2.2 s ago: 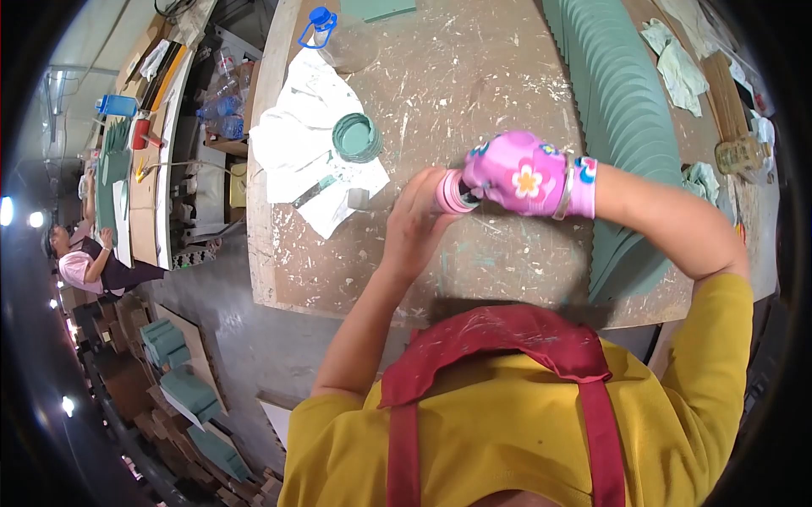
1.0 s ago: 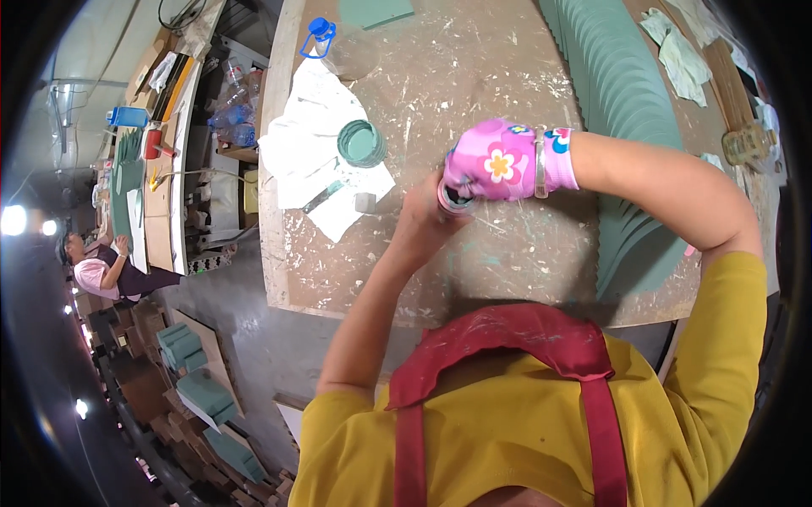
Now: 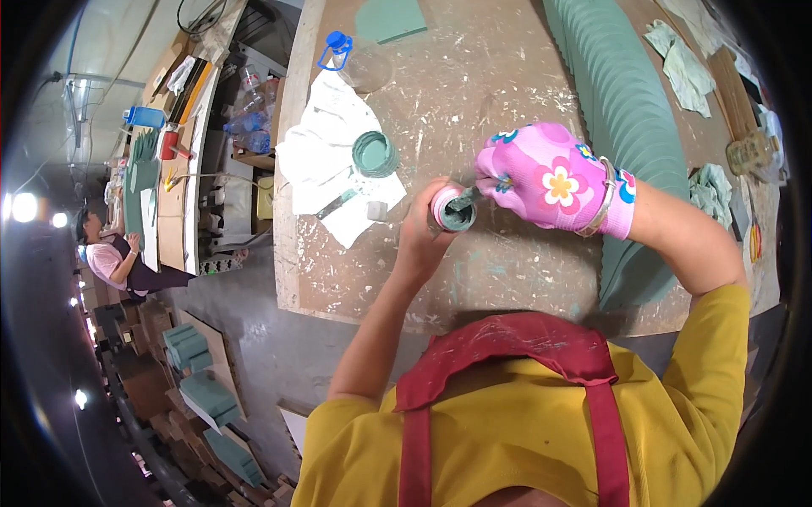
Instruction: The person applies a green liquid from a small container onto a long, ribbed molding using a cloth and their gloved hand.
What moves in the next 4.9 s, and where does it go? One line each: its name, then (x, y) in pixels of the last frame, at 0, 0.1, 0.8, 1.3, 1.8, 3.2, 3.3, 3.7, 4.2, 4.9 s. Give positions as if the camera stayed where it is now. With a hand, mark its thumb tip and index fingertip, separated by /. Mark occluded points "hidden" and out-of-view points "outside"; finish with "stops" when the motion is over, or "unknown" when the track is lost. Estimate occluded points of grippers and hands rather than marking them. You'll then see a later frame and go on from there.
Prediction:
small pink jar: (452, 209) (450, 210) (457, 216) (460, 228) (461, 231) (444, 233) (444, 236) (447, 233) (437, 231) (434, 206)
flat green-coated stirring stick: (464, 200) (465, 198) hidden hidden hidden hidden hidden hidden (457, 177) hidden
left hand: (463, 224)/(444, 183) (461, 226)/(440, 181) (471, 236)/(458, 190) (475, 234)/(465, 198) (470, 240)/(457, 203) (455, 248)/(436, 210) (462, 251)/(445, 211) (461, 250)/(440, 210) (449, 247)/(424, 213) (445, 233)/(413, 198)
right hand: (495, 197)/(492, 178) (498, 198)/(493, 178) (487, 229)/(472, 215) (482, 230)/(478, 217) (483, 235)/(481, 226) (474, 243)/(469, 233) (472, 245)/(468, 235) (481, 239)/(473, 230) (483, 141)/(491, 150) (380, 150)/(381, 144)

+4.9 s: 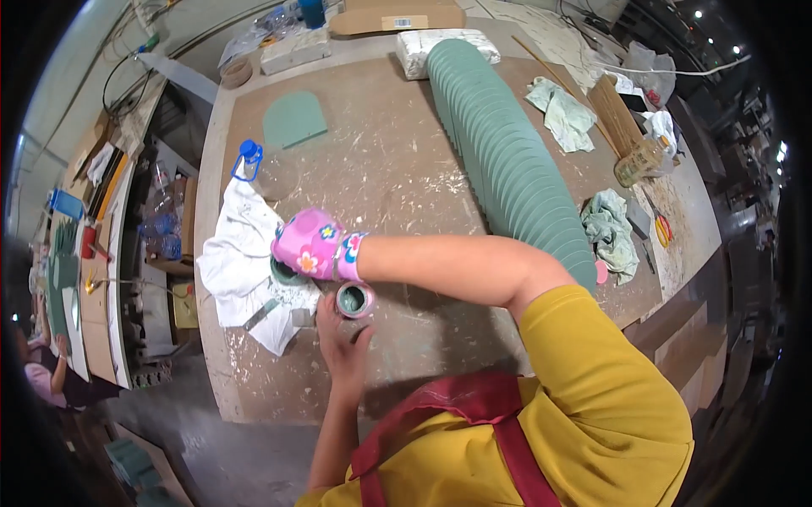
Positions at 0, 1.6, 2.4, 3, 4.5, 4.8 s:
small pink jar: (354, 304) (570, 225) (607, 160) stops
round pink lid: (600, 271) (600, 271) (600, 271) (624, 183) hidden (613, 152)
pale whitish-green cloth: (562, 114) (562, 114) (562, 114) (562, 114) (556, 111) (539, 212)
left hand: (367, 326)/(331, 300) (343, 340)/(341, 333) (512, 324)/(467, 297) (522, 324)/(476, 295) (538, 312)/(482, 275) (550, 297)/(505, 248)
right hand: (295, 258)/(295, 252) (547, 263)/(561, 196) (616, 193)/(618, 173) (627, 206)/(622, 179) (551, 104)/(546, 94) (557, 234)/(544, 217)

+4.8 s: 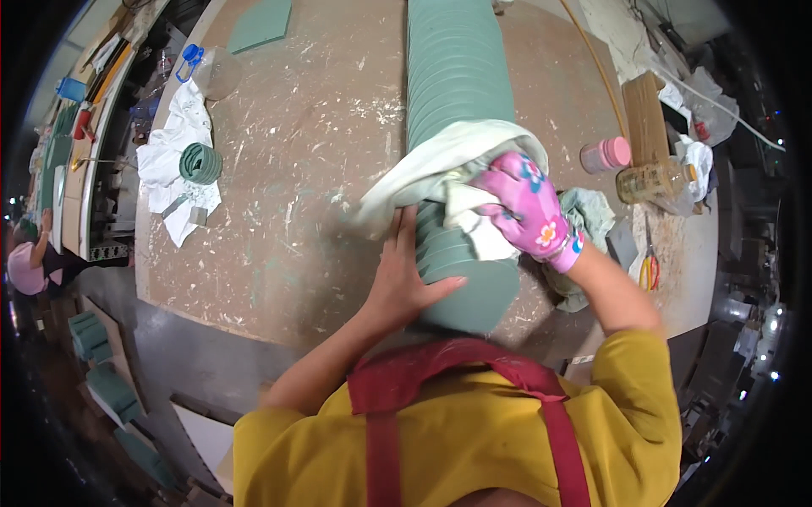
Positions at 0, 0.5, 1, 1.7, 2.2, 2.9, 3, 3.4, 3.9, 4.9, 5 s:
pale whitish-green cloth: (454, 171) (608, 167) (553, 125) stops
green-stained crumpled cloth: (586, 228) (586, 228) (572, 240) (466, 55) (479, 48) (429, 22) outside (457, 53) (437, 27) (405, 16) (389, 33)
left hand: (454, 283)/(410, 202) (448, 268)/(405, 190) (444, 269)/(403, 188) (453, 100)/(421, 60) (458, 96)/(412, 65) (444, 67)/(416, 39) (450, 31)/outside (450, 81)/(427, 53) (415, 36)/(419, 11) (404, 3)/outside (386, 31)/(387, 12)
right hand: (484, 211)/(471, 182) (644, 183)/(635, 162) (547, 249)/(580, 220) (479, 84)/(490, 35) (484, 68)/(483, 45) (423, 34)/(421, 9) outside (458, 113)/(500, 72) (450, 80)/(476, 46) (452, 84)/(484, 49) (456, 83)/(488, 50)

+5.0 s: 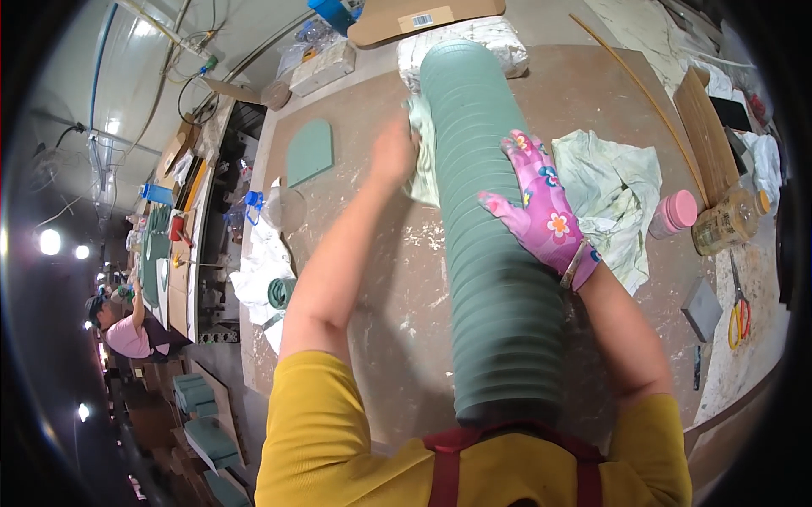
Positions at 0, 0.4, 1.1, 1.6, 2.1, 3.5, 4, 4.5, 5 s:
green-stained crumpled cloth: (420, 146) (421, 114) (403, 135) (444, 111) (481, 75) (452, 126) (436, 83) (432, 79) (443, 66)
left hand: (419, 140)/(413, 118) (422, 105)/(410, 87) (405, 115)/(400, 99) (468, 143)/(432, 119) (479, 139)/(441, 115) (473, 146)/(449, 119) (459, 105)/(429, 92) stops
right hand: (486, 199)/(511, 143) (483, 199)/(505, 144) (489, 197)/(515, 137) (469, 100)/(464, 83) (506, 89)/(483, 65) (477, 122)/(467, 101) (457, 82)/(444, 63) (452, 74)/(441, 56) (467, 62)/(453, 45)

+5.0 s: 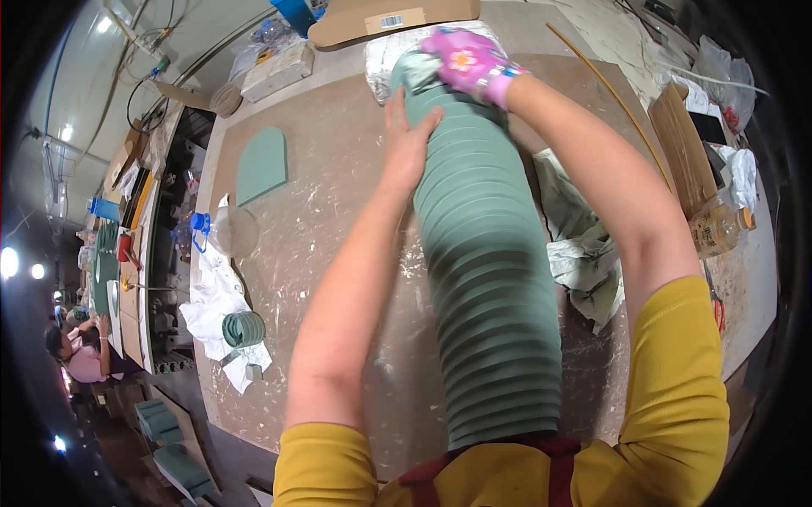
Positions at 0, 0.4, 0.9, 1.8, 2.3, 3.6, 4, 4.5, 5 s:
pale whitish-green cloth: (581, 247) (581, 247) (581, 247) (581, 247) (581, 247) (581, 247) (581, 247) (607, 163) (602, 157)
green-stained crumpled cloth: (421, 68) (459, 64) (515, 74) (430, 21) (395, 77) (394, 70) (351, 230) (338, 309) (652, 298)
left hand: (440, 108)/(404, 90) (438, 108)/(402, 92) (433, 110)/(400, 96) (414, 30)/(413, 13) (392, 82)/(394, 67) (410, 88)/(405, 75) (351, 237)/(348, 226) (290, 320)/(307, 290) (474, 427)/(450, 383)
right hand: (449, 66)/(434, 47) (470, 70)/(456, 47) (516, 87)/(518, 68) (478, 113)/(501, 70) (454, 134)/(471, 92) (461, 119)/(481, 90) (555, 236)/(561, 183) (563, 161)/(570, 112) (673, 322)/(700, 271)

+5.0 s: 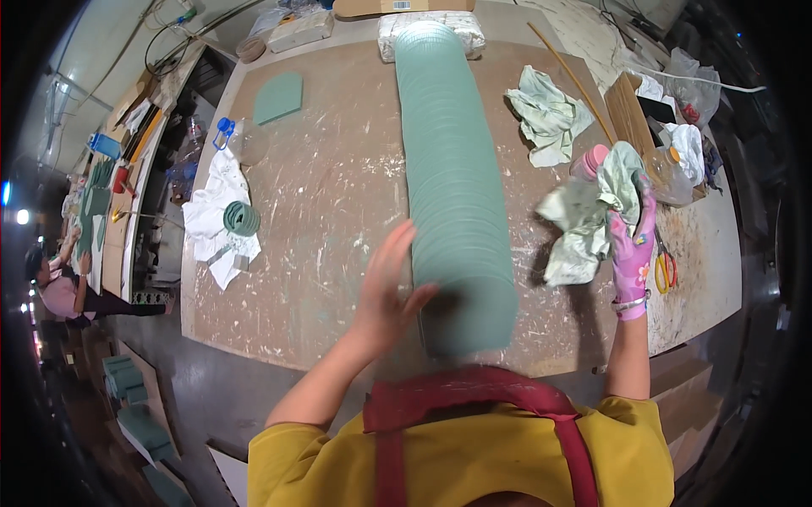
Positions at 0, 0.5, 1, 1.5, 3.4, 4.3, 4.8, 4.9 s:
flat green-coated stirring stick: hidden hidden hidden hidden (243, 213) (232, 209) (225, 211) (225, 213)
green-stained crumpled cloth: (591, 215) (569, 231) (584, 228) stops
small gray sponge block: (241, 262) (241, 262) (241, 262) (239, 264) (296, 233) (257, 201) (232, 202) (230, 206)
left hand: (435, 289)/(416, 229) (443, 307)/(395, 261) (347, 317)/(341, 295) (237, 319)/(237, 313) (220, 231)/(216, 223) (212, 208)/(214, 210) (207, 215)/(209, 218) (208, 216)/(211, 220)
right hand: (605, 215)/(626, 178) (574, 236)/(590, 193) (437, 278)/(441, 250) (242, 266)/(244, 243) (301, 233)/(302, 216) (264, 205)/(265, 184) (245, 208)/(239, 193) (243, 210)/(237, 195)

